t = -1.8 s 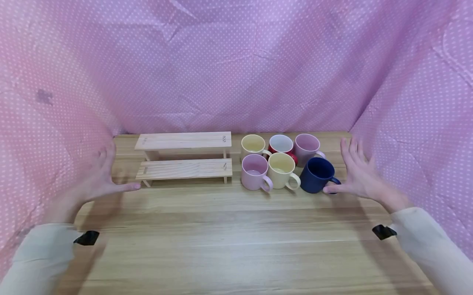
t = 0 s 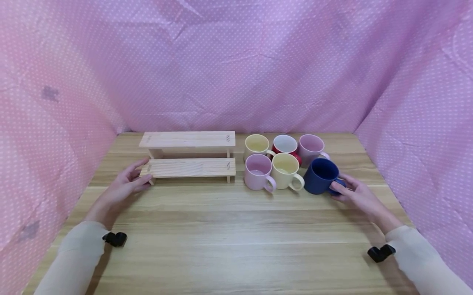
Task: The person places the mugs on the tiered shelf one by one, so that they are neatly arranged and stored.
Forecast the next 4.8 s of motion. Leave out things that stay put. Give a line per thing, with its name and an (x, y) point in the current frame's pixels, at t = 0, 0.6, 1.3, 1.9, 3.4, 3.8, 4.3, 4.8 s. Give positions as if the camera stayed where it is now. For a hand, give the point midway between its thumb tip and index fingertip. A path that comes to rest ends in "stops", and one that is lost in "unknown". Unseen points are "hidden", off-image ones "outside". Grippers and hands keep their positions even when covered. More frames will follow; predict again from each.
dark blue mug: (321, 176) (321, 177) (321, 177) (320, 177) (321, 155) (308, 149) (282, 141) (237, 133)
right hand: (332, 181) (332, 183) (334, 184) (336, 185) (340, 163) (326, 156) (298, 147) (251, 135)

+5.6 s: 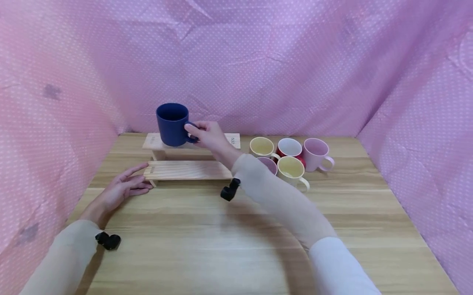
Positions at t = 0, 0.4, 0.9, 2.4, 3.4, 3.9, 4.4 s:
dark blue mug: (173, 125) (157, 127) stops
right hand: (182, 127) (162, 128) (161, 128) (172, 133) (279, 138) (305, 165) (304, 179)

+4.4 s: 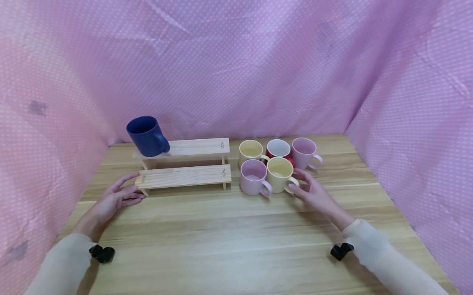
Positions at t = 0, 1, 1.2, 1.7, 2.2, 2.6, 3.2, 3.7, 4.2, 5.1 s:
pale yellow mug: (279, 175) (279, 175) (279, 175) (279, 175) (279, 174) (279, 174) (279, 174) (280, 168) (280, 148) (209, 128)
right hand: (292, 178) (289, 183) (289, 182) (289, 183) (288, 183) (287, 184) (287, 182) (292, 177) (296, 158) (220, 132)

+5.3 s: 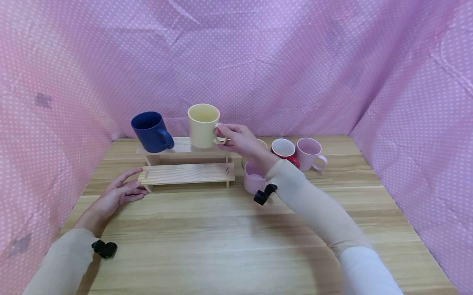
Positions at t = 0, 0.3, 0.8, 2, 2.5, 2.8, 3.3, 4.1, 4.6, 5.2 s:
pale yellow mug: (204, 125) (191, 130) (188, 131) stops
right hand: (214, 129) (199, 130) (194, 133) (196, 134) (214, 133) (242, 131) (273, 153) (272, 187) (267, 191) (264, 191)

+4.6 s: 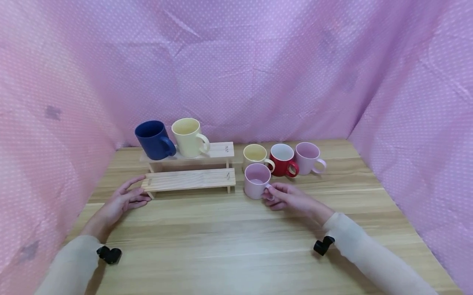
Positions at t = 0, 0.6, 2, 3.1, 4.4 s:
pink mug: (257, 181) (257, 180) (250, 161) (227, 134) (223, 135)
right hand: (265, 193) (263, 194) (260, 175) (234, 144) (230, 142)

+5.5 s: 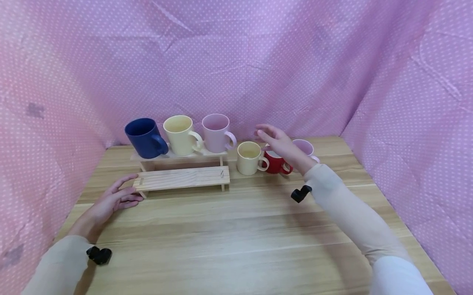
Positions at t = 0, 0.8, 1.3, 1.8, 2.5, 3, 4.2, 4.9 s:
pink mug: (304, 148) (304, 148) (304, 148) (304, 148) (300, 156) (300, 156) (299, 152) (300, 138)
right hand: (255, 129) (304, 137) (310, 154) (309, 159) (310, 160) (309, 159) (311, 157) (318, 143)

